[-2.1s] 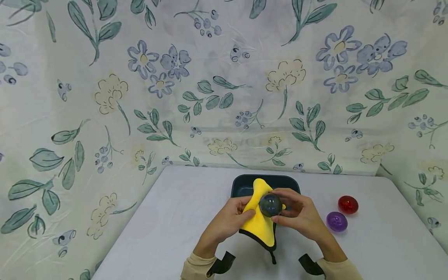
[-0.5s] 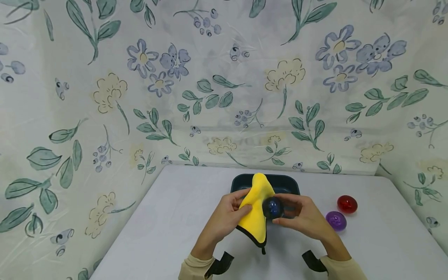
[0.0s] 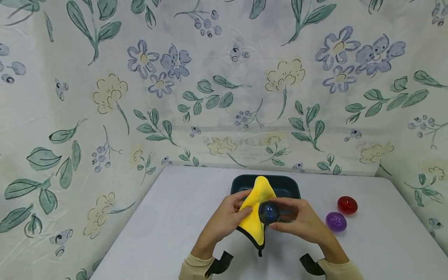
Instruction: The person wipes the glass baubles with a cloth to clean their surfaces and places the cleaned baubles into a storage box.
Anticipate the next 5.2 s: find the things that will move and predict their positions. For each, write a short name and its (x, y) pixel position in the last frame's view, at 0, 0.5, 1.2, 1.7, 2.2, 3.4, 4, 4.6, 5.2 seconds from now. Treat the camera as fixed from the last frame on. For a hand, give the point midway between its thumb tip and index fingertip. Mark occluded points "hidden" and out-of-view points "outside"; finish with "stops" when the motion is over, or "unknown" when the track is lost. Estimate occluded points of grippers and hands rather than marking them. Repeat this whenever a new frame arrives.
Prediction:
blue glass bauble: (269, 212) (267, 209) (274, 196) (275, 197) (275, 203) (267, 211) (273, 201) (276, 198) (277, 203)
left hand: (242, 197) (243, 199) (250, 197) (249, 197) (244, 195) (245, 203) (250, 205) (250, 202) (247, 197)
right hand: (257, 210) (256, 207) (264, 195) (265, 195) (263, 202) (256, 209) (262, 199) (264, 195) (266, 201)

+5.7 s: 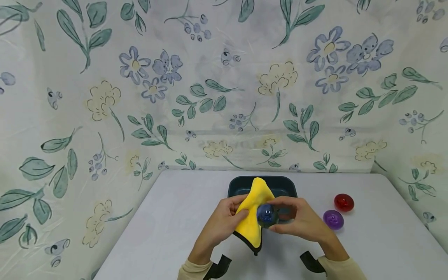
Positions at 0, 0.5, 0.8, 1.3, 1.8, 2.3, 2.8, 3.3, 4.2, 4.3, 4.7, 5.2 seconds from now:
blue glass bauble: (267, 215) (265, 214) (265, 209) (268, 204) (270, 203) (271, 205) (269, 210) (268, 214) (265, 211) (265, 210) (266, 206) (269, 203)
right hand: (256, 212) (255, 211) (255, 208) (257, 203) (258, 201) (258, 202) (257, 209) (255, 212) (253, 209) (254, 208) (255, 204) (259, 200)

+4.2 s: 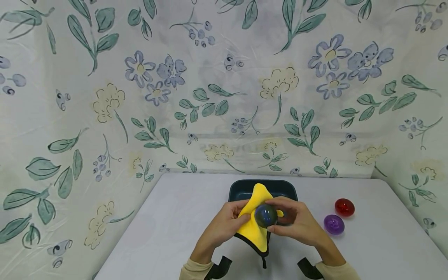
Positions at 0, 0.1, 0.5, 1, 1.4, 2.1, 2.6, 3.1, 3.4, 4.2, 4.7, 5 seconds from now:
yellow cloth with black trim: (252, 222) (253, 222) (255, 224) (257, 223) (256, 220) (256, 219) (254, 220) (253, 223) (254, 223) (258, 226) (261, 226) (259, 232)
blue glass bauble: (266, 215) (266, 214) (267, 210) (270, 208) (272, 210) (271, 215) (269, 220) (267, 220) (268, 219) (271, 212) (275, 208) (278, 203)
left hand: (244, 206) (244, 208) (245, 209) (246, 210) (244, 207) (243, 205) (243, 206) (243, 207) (244, 208) (247, 210) (246, 211) (238, 217)
right hand: (254, 213) (255, 212) (256, 208) (260, 204) (260, 207) (260, 214) (258, 217) (257, 216) (257, 215) (262, 211) (266, 205) (268, 202)

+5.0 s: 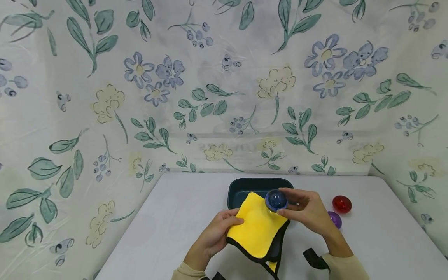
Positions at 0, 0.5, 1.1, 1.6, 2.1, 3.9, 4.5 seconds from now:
yellow cloth with black trim: (258, 229) (238, 247) (227, 255) stops
blue glass bauble: (276, 201) (274, 197) (264, 194) (261, 187) (255, 186) (243, 201) (243, 201)
left hand: (236, 214) (218, 232) (204, 245) (203, 246) stops
right hand: (266, 199) (262, 196) (254, 191) (250, 185) (243, 184) (232, 198) (232, 200)

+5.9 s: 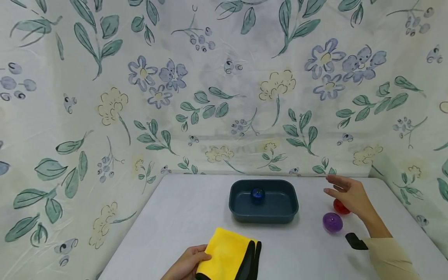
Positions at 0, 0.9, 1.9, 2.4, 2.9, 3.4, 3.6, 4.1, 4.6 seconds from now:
yellow cloth with black trim: (228, 256) (228, 256) (227, 257) (228, 258) (228, 257) (230, 255) (231, 250) (229, 225) (238, 204)
red glass bauble: (341, 207) (341, 207) (342, 204) (342, 198) (324, 192) (308, 194) (302, 194) (286, 196) (269, 199)
left hand: (204, 250) (204, 251) (204, 251) (204, 250) (205, 249) (207, 242) (210, 236) (208, 212) (219, 194)
right hand: (312, 181) (333, 202) (331, 203) (331, 197) (314, 190) (298, 191) (291, 191) (276, 194) (258, 197)

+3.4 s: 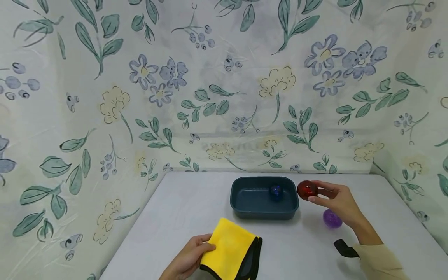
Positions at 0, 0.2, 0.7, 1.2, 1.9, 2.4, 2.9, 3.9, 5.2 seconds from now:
yellow cloth with black trim: (230, 250) (231, 246) (230, 221) (238, 200) (250, 199) (249, 201) (252, 206) (252, 207) (249, 204)
red glass bauble: (307, 190) (302, 191) (285, 192) (268, 195) (265, 197) (260, 201) (262, 195) (265, 194) (262, 204)
left hand: (208, 238) (210, 232) (209, 209) (220, 191) (237, 190) (237, 192) (242, 197) (241, 197) (238, 193)
right hand: (298, 187) (291, 188) (276, 190) (258, 194) (254, 196) (250, 198) (253, 195) (256, 193) (250, 204)

